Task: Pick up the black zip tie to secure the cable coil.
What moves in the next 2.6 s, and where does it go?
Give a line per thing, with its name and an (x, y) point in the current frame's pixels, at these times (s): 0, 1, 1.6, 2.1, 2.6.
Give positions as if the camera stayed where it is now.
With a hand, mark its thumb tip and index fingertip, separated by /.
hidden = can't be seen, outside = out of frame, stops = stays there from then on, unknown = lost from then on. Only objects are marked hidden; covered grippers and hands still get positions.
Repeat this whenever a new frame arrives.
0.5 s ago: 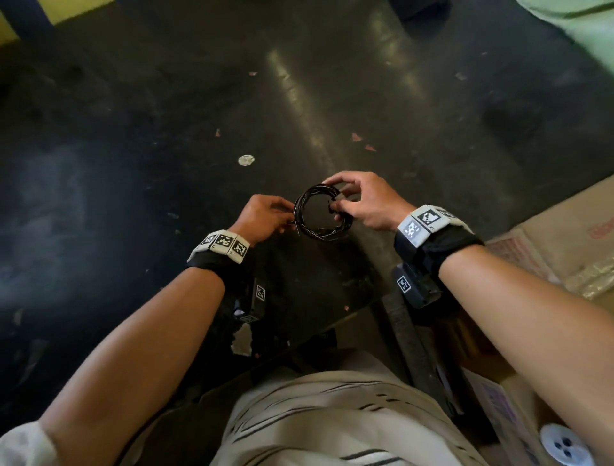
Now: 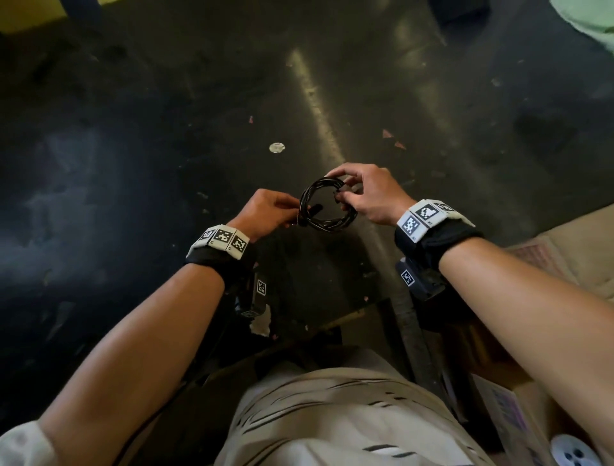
black cable coil: (328, 205) (321, 223) (315, 228) (307, 229) (281, 217)
left hand: (302, 211)/(306, 209) (289, 220)/(298, 219) (288, 234)/(292, 223) (295, 225)/(292, 211) (275, 211)/(263, 197)
right hand: (342, 195)/(327, 178) (330, 212)/(317, 195) (326, 214)/(313, 200) (316, 223)/(310, 209) (291, 215)/(290, 198)

